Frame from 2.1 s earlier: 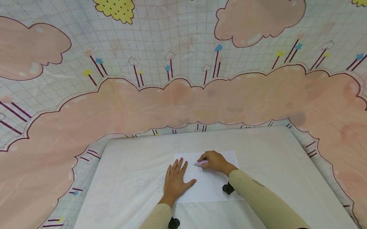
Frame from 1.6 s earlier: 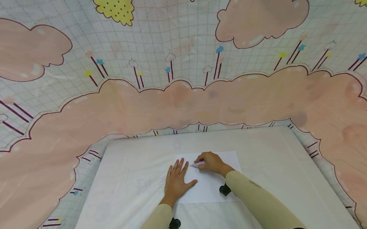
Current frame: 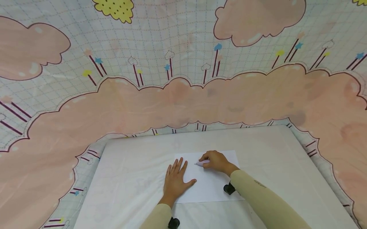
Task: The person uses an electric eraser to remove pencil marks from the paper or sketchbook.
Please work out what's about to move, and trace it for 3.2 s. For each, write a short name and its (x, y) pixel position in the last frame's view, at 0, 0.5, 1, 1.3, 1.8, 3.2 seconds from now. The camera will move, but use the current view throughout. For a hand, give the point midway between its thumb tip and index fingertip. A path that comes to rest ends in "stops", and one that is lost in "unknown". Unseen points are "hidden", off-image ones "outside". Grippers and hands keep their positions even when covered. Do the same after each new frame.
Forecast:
light purple electric eraser: (202, 163) (203, 163) (212, 161) (221, 158) (234, 157) hidden
right hand: (197, 164) (198, 164) (206, 162) (214, 158) (229, 156) unknown

